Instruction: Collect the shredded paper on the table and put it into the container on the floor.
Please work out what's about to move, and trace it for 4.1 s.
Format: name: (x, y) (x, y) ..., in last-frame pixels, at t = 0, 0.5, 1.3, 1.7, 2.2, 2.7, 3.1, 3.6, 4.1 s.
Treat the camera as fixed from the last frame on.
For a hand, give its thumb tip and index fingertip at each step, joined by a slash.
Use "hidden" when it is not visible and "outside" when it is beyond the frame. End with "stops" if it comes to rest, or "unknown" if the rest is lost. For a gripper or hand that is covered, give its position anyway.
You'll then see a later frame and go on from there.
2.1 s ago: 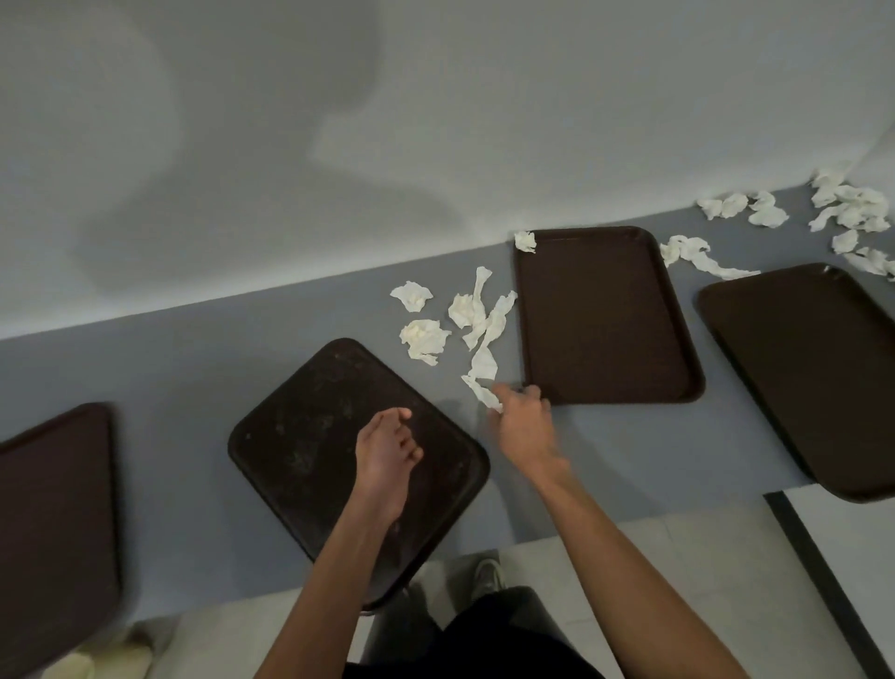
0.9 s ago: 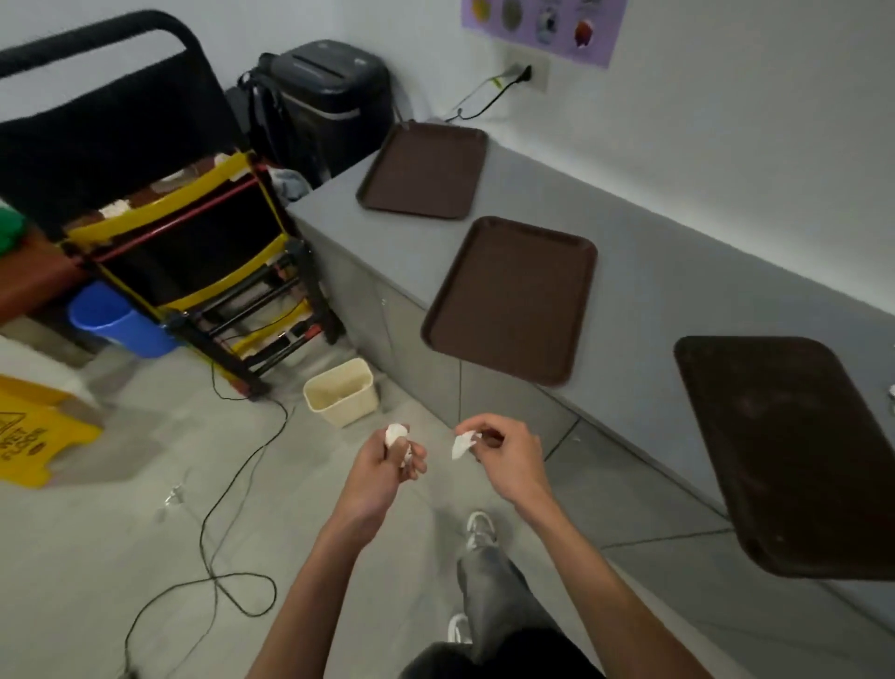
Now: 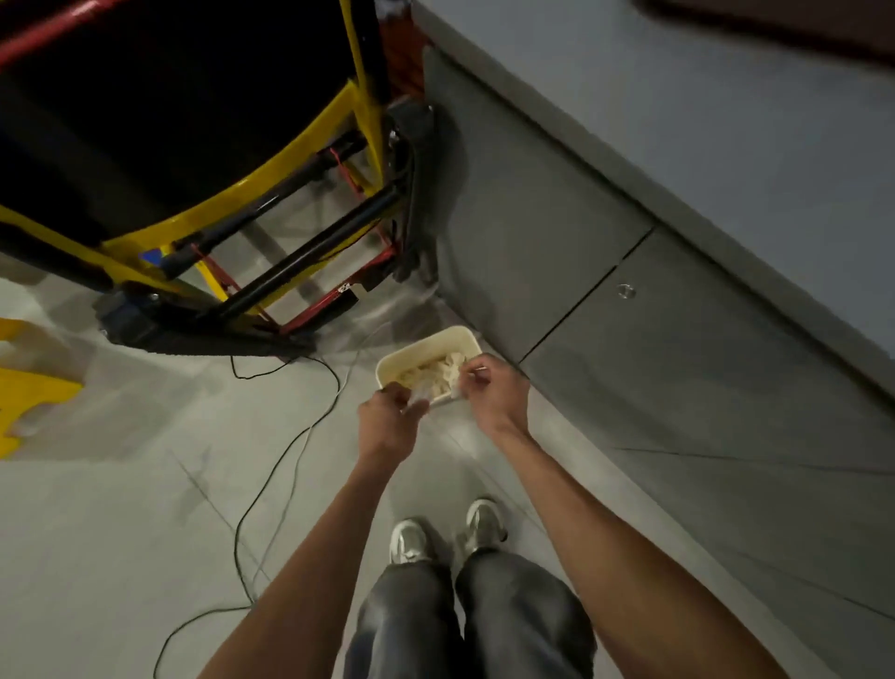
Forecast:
left hand: (424, 400)/(415, 404) (413, 387)/(408, 365) outside unknown
right hand: (463, 380)/(460, 379) (453, 370)/(444, 354) unknown

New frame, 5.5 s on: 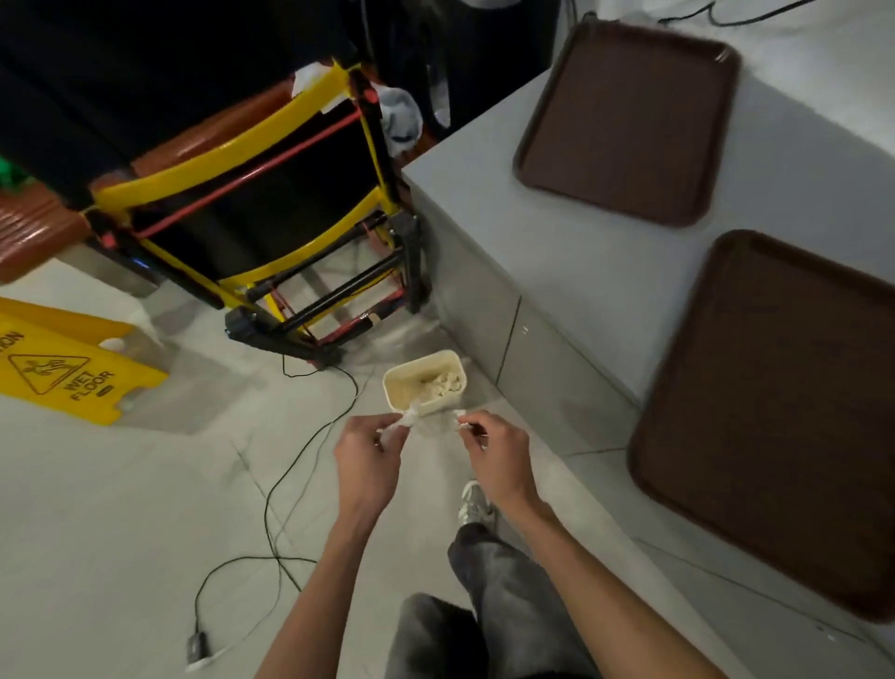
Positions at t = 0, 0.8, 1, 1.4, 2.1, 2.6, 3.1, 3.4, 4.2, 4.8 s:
left hand: (403, 425)/(407, 420) (415, 386)/(408, 380) (404, 381)/(398, 373) (396, 380)/(403, 357) outside outside outside outside outside outside
right hand: (463, 431)/(460, 420) (436, 377)/(434, 372) (434, 374)/(432, 367) (450, 391)/(453, 364) outside outside outside outside unknown

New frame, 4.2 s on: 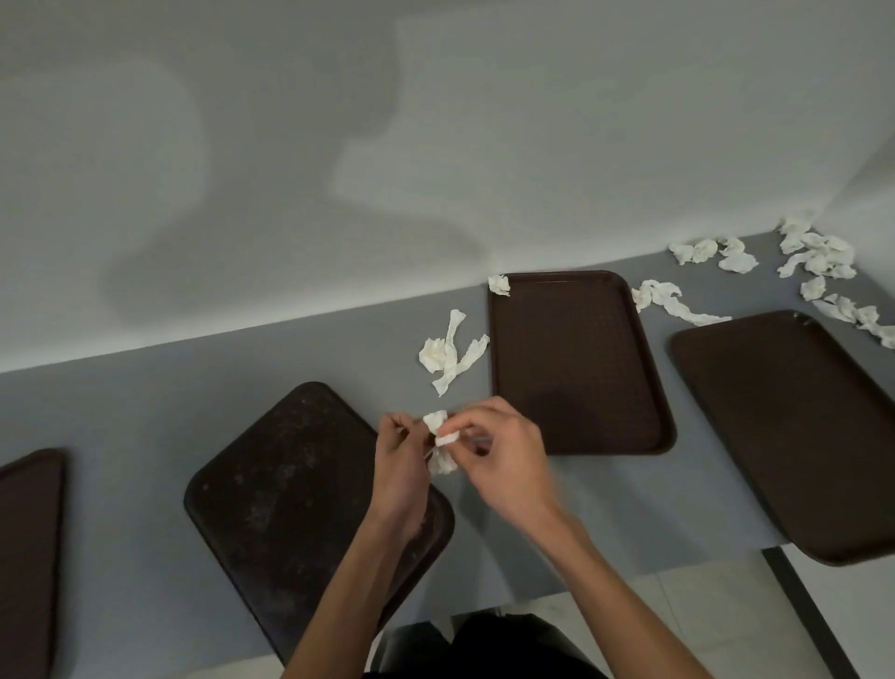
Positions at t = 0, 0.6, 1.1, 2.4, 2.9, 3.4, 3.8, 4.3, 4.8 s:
tapered white paper strip: (441, 441) (382, 453) (342, 503) outside outside outside hidden hidden hidden
twisted white paper scrap: (470, 356) (469, 356) (445, 430) outside outside outside hidden hidden hidden
left hand: (427, 428)/(419, 429) (366, 437)/(390, 442) (348, 519)/(363, 497) outside outside outside outside outside outside
right hand: (451, 445)/(443, 434) (469, 371)/(466, 367) (460, 434)/(462, 436) outside outside outside outside outside outside

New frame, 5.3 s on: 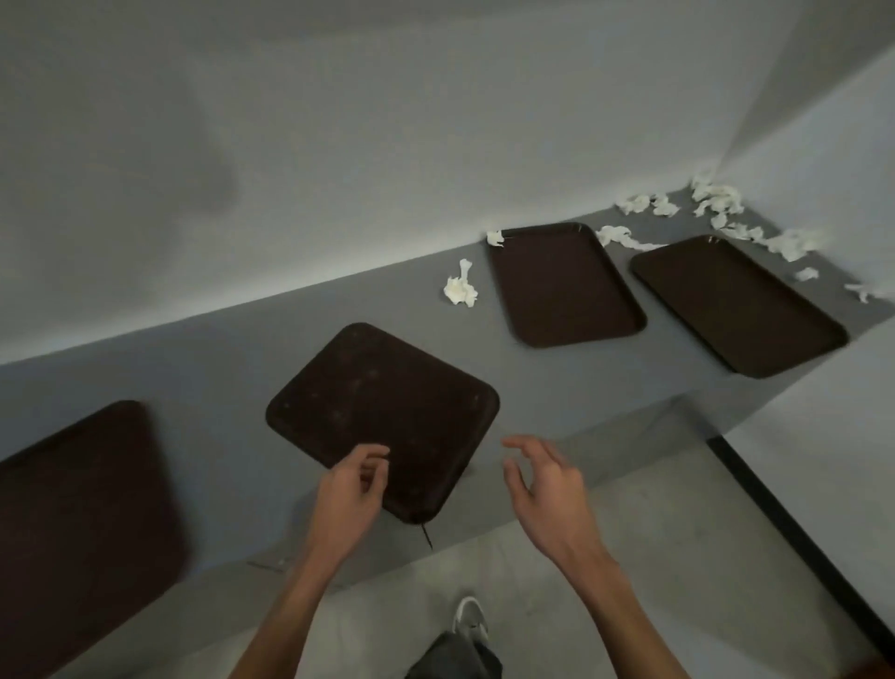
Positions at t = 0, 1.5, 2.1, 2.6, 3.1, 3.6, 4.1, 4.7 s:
white paper wad with a tail: (460, 287) (450, 276) (338, 419) outside outside outside outside hidden
small white paper ball: (495, 238) (499, 248) (392, 362) (108, 678) outside outside outside hidden
left hand: (383, 468)/(388, 456) (452, 297)/(451, 285) (351, 425)/(342, 419) outside outside outside outside outside
right hand: (509, 461)/(504, 445) (509, 243)/(502, 248) (397, 354)/(390, 351) (118, 669)/(101, 667) outside outside outside outside

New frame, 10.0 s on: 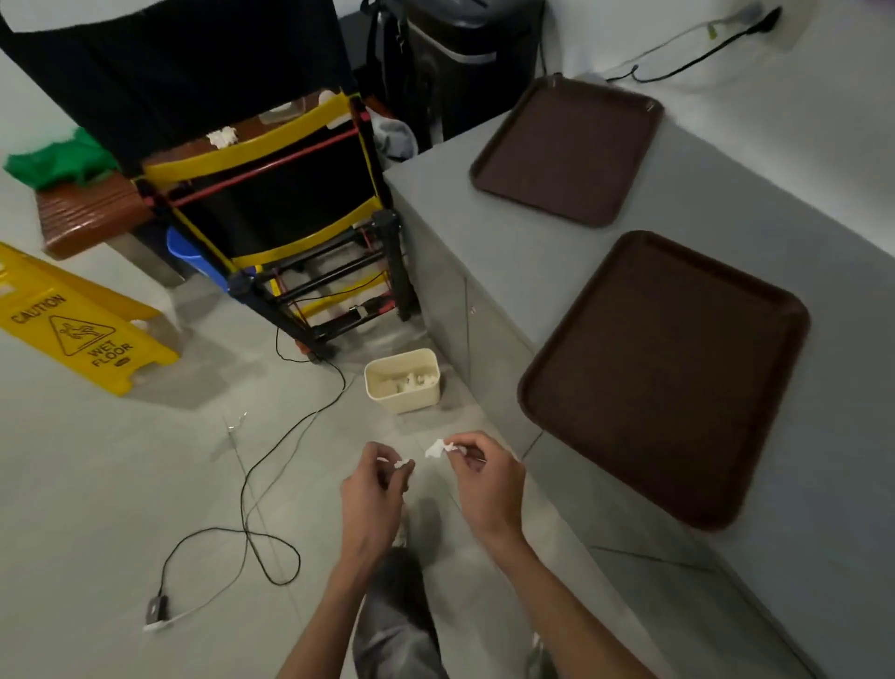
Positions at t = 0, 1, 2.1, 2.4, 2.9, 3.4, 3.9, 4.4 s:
left hand: (409, 466)/(400, 468) (376, 383)/(382, 361) outside outside unknown
right hand: (452, 453)/(448, 442) (404, 374)/(406, 357) outside unknown

